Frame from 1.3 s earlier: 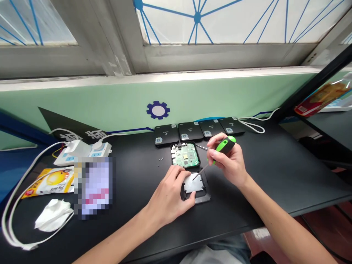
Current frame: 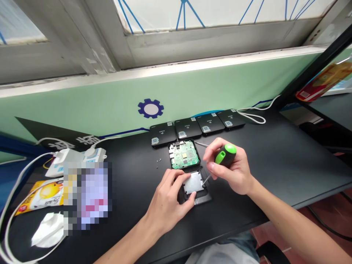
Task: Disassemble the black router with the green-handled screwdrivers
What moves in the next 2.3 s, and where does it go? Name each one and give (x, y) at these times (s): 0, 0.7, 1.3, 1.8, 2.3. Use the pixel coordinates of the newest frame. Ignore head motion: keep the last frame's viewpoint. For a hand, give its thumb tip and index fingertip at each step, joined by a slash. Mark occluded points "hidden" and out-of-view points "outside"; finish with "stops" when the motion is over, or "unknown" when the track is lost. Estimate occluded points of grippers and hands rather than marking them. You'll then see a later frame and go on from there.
black and lime-green screwdriver: (223, 158) (224, 158) (222, 185) (219, 180) (223, 194)
right hand: (206, 164)/(206, 161) (207, 164)/(208, 163) (202, 206)/(205, 188) (214, 217)/(216, 180) (221, 218)/(209, 195)

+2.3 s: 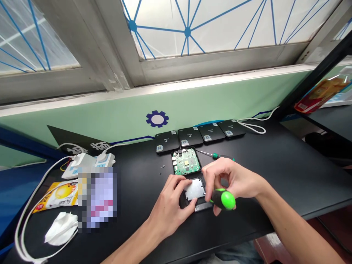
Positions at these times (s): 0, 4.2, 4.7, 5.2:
black and lime-green screwdriver: (221, 199) (211, 194) (204, 195) (224, 188)
right hand: (219, 221)/(208, 199) (210, 216)/(206, 199) (208, 219)/(206, 200) (217, 204)/(206, 184)

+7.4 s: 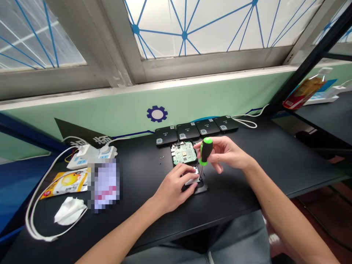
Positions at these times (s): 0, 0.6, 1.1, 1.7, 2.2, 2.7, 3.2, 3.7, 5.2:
black and lime-green screwdriver: (205, 153) (212, 162) (208, 159) (205, 163) (203, 166) (203, 161) (212, 156) (206, 162) (205, 159)
left hand: (196, 184)/(201, 181) (198, 184)/(203, 181) (197, 184)/(202, 181) (198, 180)/(201, 181) (198, 180)/(200, 183) (195, 186)/(198, 177) (187, 185)/(185, 175) stops
right hand: (206, 162)/(195, 149) (208, 180)/(211, 156) (211, 172)/(200, 163) (205, 178)/(196, 162) (204, 189)/(193, 162) (202, 174)/(196, 165) (202, 176)/(202, 155) (203, 179)/(198, 162) (210, 173)/(194, 160)

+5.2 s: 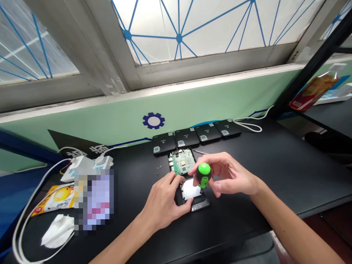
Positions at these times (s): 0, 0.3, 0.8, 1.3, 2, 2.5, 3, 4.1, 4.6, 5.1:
black and lime-green screwdriver: (203, 176) (211, 172) (206, 174) (208, 175) (211, 168) (206, 171) (212, 161) (214, 155) stops
left hand: (188, 197)/(184, 187) (189, 197)/(186, 187) (188, 198)/(185, 188) (189, 197)/(186, 186) (191, 199)/(186, 185) (192, 196)/(187, 184) (188, 189)/(188, 187) (155, 165)/(158, 166) (159, 172)/(160, 175) (178, 179)/(175, 177)
right hand: (210, 194)/(191, 176) (205, 194)/(195, 165) (210, 183)/(190, 166) (203, 195)/(201, 179) (204, 186)/(199, 171) (201, 189)/(195, 176) (205, 176)/(201, 163) (206, 170)/(202, 157) stops

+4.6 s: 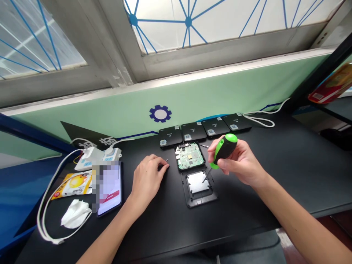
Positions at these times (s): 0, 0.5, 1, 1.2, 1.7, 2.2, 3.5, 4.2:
black and lime-green screwdriver: (223, 150) (224, 149) (207, 165) (204, 165) (205, 165) (204, 172) (191, 163) (183, 180)
left hand: (165, 164)/(166, 167) (184, 171)/(181, 170) (195, 191)/(192, 177) (195, 190)/(192, 178) (195, 191)/(192, 179) (195, 190)/(192, 181) (195, 190)/(193, 184) (195, 191)/(196, 190)
right hand: (215, 164)/(210, 153) (215, 164)/(210, 152) (199, 181)/(196, 167) (196, 180)/(191, 167) (197, 180)/(192, 166) (192, 187)/(189, 175) (183, 192)/(194, 170) (184, 190)/(183, 189)

